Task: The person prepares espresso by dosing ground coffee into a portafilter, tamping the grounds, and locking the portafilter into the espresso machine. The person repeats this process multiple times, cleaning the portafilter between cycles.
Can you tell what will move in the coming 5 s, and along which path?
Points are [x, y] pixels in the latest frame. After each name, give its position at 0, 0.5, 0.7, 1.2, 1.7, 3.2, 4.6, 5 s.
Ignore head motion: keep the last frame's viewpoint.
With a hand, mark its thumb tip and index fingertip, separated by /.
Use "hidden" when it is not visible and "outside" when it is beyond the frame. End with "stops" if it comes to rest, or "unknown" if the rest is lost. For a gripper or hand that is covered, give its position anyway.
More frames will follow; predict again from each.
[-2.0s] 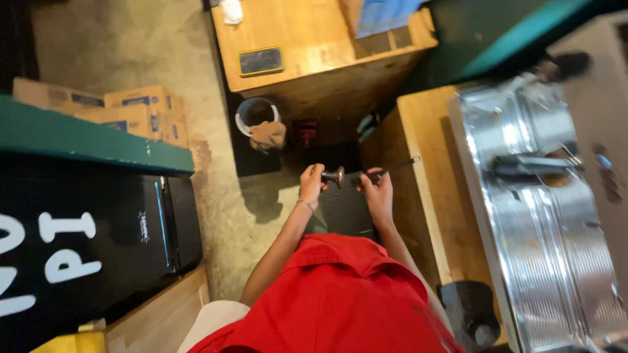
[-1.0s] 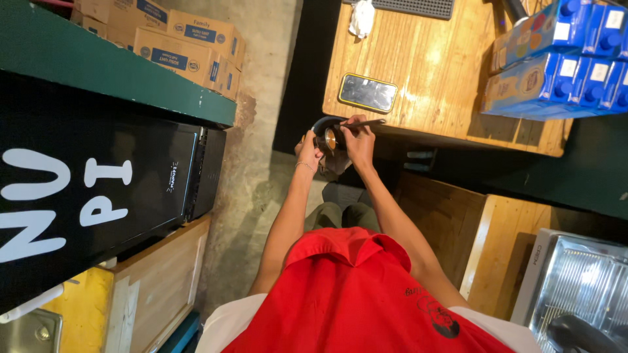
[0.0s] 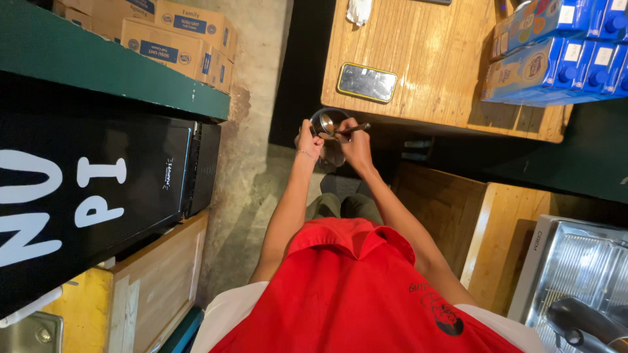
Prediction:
dark thin cleaning brush: [350, 129] [360, 116] [356, 120] [362, 123] [355, 117] [355, 117] [350, 141] [354, 144]
left hand: [314, 123]/[312, 129] [317, 126]/[313, 132] [317, 125]/[313, 131] [320, 124]/[316, 130] [325, 124]/[321, 130] [319, 127]/[318, 132] [328, 130]/[331, 137] [326, 128]/[322, 129]
right hand: [337, 135]/[341, 129] [339, 122]/[348, 119] [340, 126]/[348, 122] [340, 127]/[348, 126] [336, 126]/[342, 123] [335, 127]/[342, 124] [341, 138]/[339, 137] [347, 140]/[347, 141]

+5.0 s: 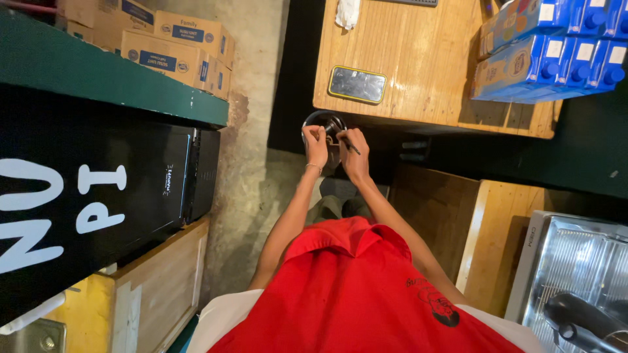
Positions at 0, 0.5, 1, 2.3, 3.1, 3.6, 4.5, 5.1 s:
steel tamper with wooden handle: [328, 131] [329, 132] [330, 139] [324, 134] [323, 135] [322, 144] [331, 147] [330, 143]
dark thin cleaning brush: [349, 144] [350, 143] [348, 129] [350, 143] [348, 141] [333, 129] [340, 134] [350, 139]
left hand: [322, 129]/[319, 130] [326, 134]/[319, 134] [334, 144]/[332, 141] [314, 133]/[314, 138] [316, 132]/[313, 135] [330, 136]/[332, 142] [329, 137]/[330, 148] [325, 137]/[330, 147]
right hand: [342, 140]/[342, 141] [342, 137]/[340, 136] [342, 129]/[340, 129] [342, 135]/[339, 137] [339, 141]/[340, 140] [329, 130]/[329, 130] [334, 132]/[334, 132] [338, 134]/[336, 134]

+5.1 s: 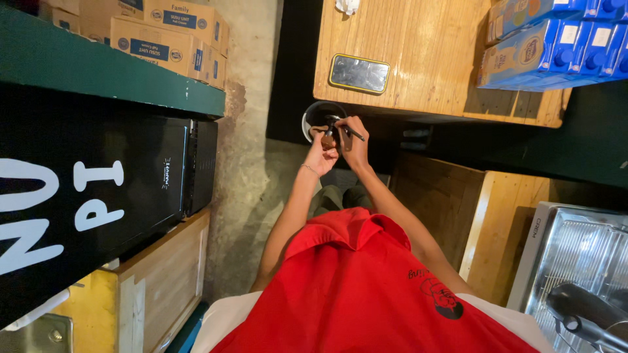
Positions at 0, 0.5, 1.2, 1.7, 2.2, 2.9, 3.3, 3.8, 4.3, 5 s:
steel tamper with wooden handle: [330, 134] [328, 131] [331, 136] [331, 132] [330, 130] [328, 131] [326, 130] [327, 129] [318, 129] [319, 126]
dark thin cleaning brush: [350, 130] [342, 127] [346, 122] [359, 131] [358, 136] [355, 138] [349, 127] [344, 121] [357, 141] [358, 135]
right hand: [338, 126]/[336, 126] [337, 124]/[337, 126] [336, 120]/[336, 121] [347, 127]/[347, 128] [344, 125]/[341, 126] [343, 130]/[340, 130] [340, 123]/[339, 125] [336, 121]/[336, 121] [346, 134]/[343, 136] [350, 133]/[348, 133]

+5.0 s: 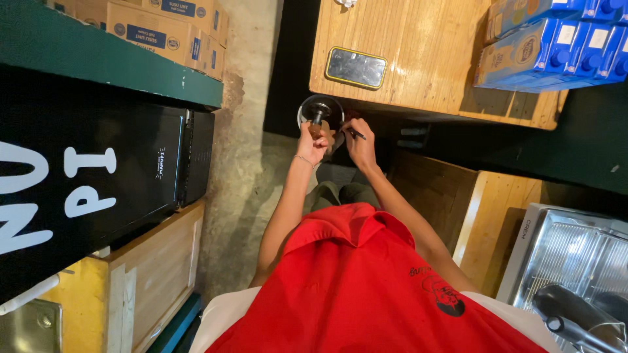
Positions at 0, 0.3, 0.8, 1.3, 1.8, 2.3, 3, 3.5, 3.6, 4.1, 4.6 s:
dark thin cleaning brush: [353, 131] [345, 134] [350, 136] [348, 130] [349, 115] [349, 119] [352, 117] [338, 113] [339, 119] [350, 126] [349, 124]
left hand: [311, 121]/[317, 130] [319, 123]/[324, 131] [321, 124]/[328, 132] [323, 126]/[318, 121] [326, 135]/[329, 127] [321, 125]/[326, 126] [316, 118]/[313, 112] [327, 126]/[322, 122] [323, 121]/[316, 119] [320, 119]/[323, 129] [317, 122]/[320, 133]
right hand: [346, 130]/[344, 129] [337, 125]/[334, 126] [341, 130]/[338, 130] [338, 126]/[336, 126] [337, 114]/[336, 113] [338, 119]/[337, 117] [342, 117]/[341, 117] [331, 116]/[331, 116] [334, 119]/[334, 120] [339, 122]/[337, 122] [341, 122]/[339, 123]

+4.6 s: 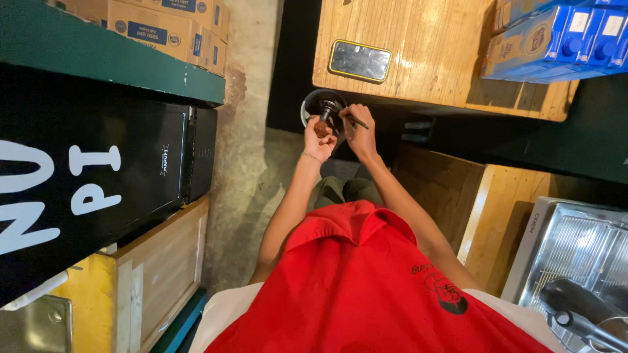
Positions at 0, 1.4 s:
left hand: [319, 116]/[323, 127] [324, 115]/[318, 110]

